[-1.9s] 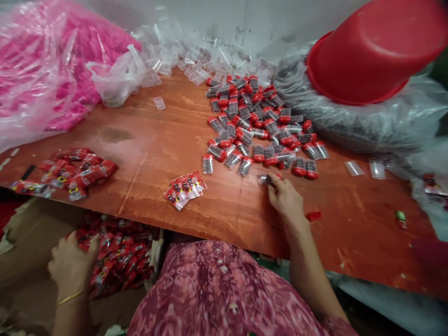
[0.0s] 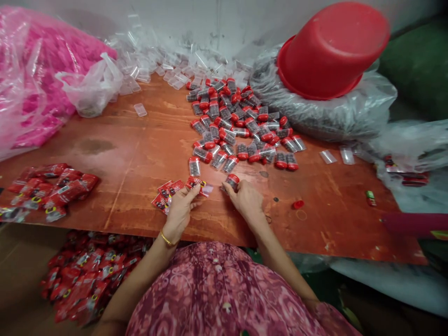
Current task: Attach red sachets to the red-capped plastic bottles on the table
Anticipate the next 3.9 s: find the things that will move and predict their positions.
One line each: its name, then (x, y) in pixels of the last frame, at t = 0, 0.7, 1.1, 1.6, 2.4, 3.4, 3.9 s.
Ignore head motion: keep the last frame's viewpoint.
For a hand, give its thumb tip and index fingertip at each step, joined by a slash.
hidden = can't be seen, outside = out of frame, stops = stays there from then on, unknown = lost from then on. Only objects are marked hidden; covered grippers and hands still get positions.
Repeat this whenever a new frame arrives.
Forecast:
red-capped plastic bottle: (232, 183) (235, 192) (223, 202) (222, 200) (213, 195) (211, 195) (208, 190)
left hand: (203, 184)/(200, 190) (201, 183)/(200, 189) (202, 184)/(201, 190) (202, 186)/(202, 193) (209, 188)/(206, 188) (209, 189)/(213, 190) (214, 194)/(214, 189)
right hand: (226, 184)/(236, 189) (232, 197)/(237, 201) (232, 203)/(224, 196) (233, 198)/(223, 195) (219, 202)/(217, 186) (220, 198)/(217, 209) unknown

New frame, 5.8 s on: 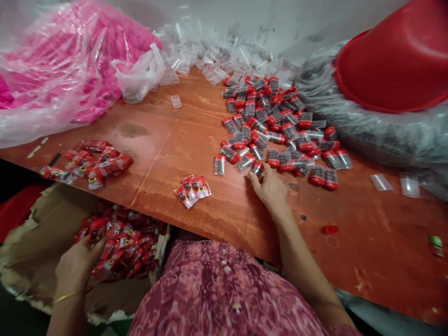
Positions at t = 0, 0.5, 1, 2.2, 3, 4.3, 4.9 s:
red-capped plastic bottle: (257, 169) (249, 183) (250, 183) (253, 182) (238, 199) (241, 196) (241, 192)
red printed sachet: (202, 187) (202, 187) (219, 180) (221, 180) (223, 184) (225, 184) (231, 185)
right hand: (253, 173)/(262, 164) (247, 188)/(252, 177) (221, 189)/(215, 188) (248, 187)/(254, 187) (252, 201)/(239, 195) (253, 201)/(242, 194) unknown

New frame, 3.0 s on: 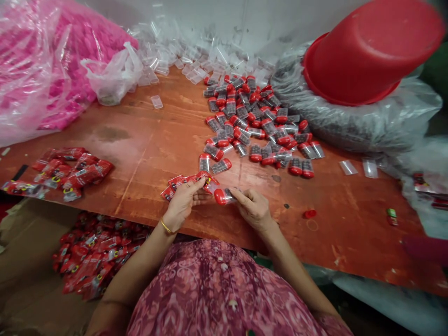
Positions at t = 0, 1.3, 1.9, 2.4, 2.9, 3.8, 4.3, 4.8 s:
red-capped plastic bottle: (225, 196) (228, 193) (227, 189) (218, 190) (218, 190) (218, 187) (173, 191) hidden
red printed sachet: (207, 182) (209, 181) (214, 182) (204, 178) (206, 176) (213, 179) (169, 186) hidden
red-capped plastic bottle: (221, 166) (221, 166) (221, 166) (221, 166) (221, 166) (221, 166) (221, 166) (225, 178)
left hand: (208, 177)/(208, 186) (221, 184)/(215, 189) (227, 194)/(222, 189) (214, 180)/(216, 185) (214, 183)/(219, 185) (221, 187)/(222, 189) (178, 193)/(182, 192) (132, 216)/(131, 207)

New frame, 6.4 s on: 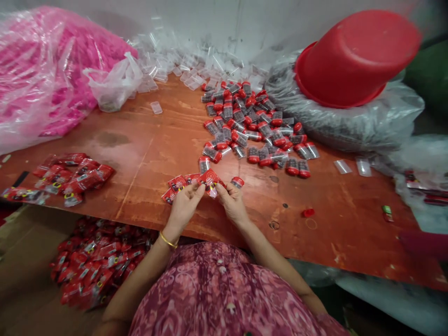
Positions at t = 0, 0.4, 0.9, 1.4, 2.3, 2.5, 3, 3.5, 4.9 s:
red-capped plastic bottle: (237, 184) (237, 184) (241, 184) (246, 174) (227, 202) (224, 196) (219, 192) (219, 187) hidden
red printed sachet: (211, 182) (210, 187) (208, 185) (209, 186) (203, 183) (210, 179) (210, 175) (210, 170) hidden
red-capped plastic bottle: (253, 155) (253, 155) (253, 155) (253, 155) (253, 155) (253, 155) (253, 155) (253, 155) (233, 179)
left hand: (207, 186)/(206, 185) (213, 186)/(208, 189) (205, 178)/(205, 184) (205, 177)/(205, 184) (216, 186)/(212, 186) (222, 188)/(216, 185) (219, 182)/(218, 181) (215, 179)/(221, 184) unknown
right hand: (217, 184)/(213, 192) (223, 187)/(220, 195) (235, 191)/(243, 180) (248, 183)/(245, 184) (236, 206)/(240, 213) (231, 201)/(232, 210) (224, 197)/(218, 202) (224, 197)/(219, 206) (230, 183)/(239, 184)

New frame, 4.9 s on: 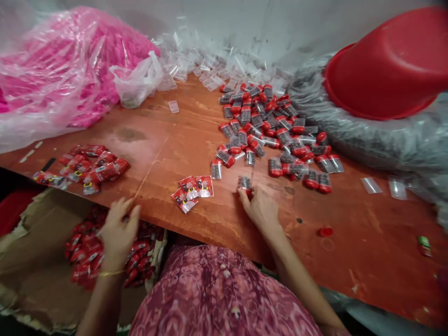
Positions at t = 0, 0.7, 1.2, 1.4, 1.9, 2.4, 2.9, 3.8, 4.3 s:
red-capped plastic bottle: (244, 186) (236, 190) (238, 187) (238, 187) (238, 187) (236, 190) (233, 194) (232, 196) (230, 197)
red printed sachet: (205, 186) (205, 186) (210, 188) (222, 185) (224, 192) (214, 188) (210, 188) (219, 190) (214, 186)
right hand: (241, 189)/(251, 191) (232, 200)/(227, 201) (222, 197)/(221, 190) (220, 189)/(215, 189) (228, 191)/(226, 203) (237, 190)/(232, 191) (243, 191)/(233, 184) (247, 199)/(239, 188) (237, 206)/(234, 192)

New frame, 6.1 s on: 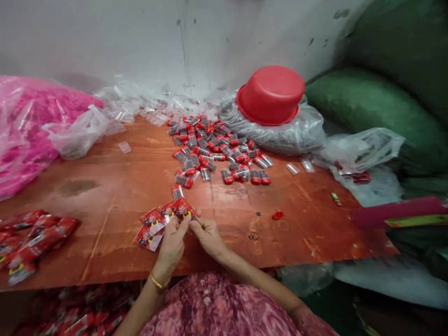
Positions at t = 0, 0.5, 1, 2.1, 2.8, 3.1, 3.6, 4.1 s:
red-capped plastic bottle: (227, 176) (227, 176) (221, 191) (212, 199) (212, 199) (214, 198) (211, 202) (209, 218)
red printed sachet: (168, 212) (168, 212) (168, 212) (177, 211) (184, 218) stops
red-capped plastic bottle: hidden hidden (229, 184) (222, 192) stops
right hand: (189, 221)/(194, 235) (230, 180)/(232, 172) (226, 199)/(229, 185) (181, 217)/(178, 213) (192, 215)/(189, 224) (209, 204)/(214, 193) (214, 208)/(214, 196) (217, 213)/(220, 230)

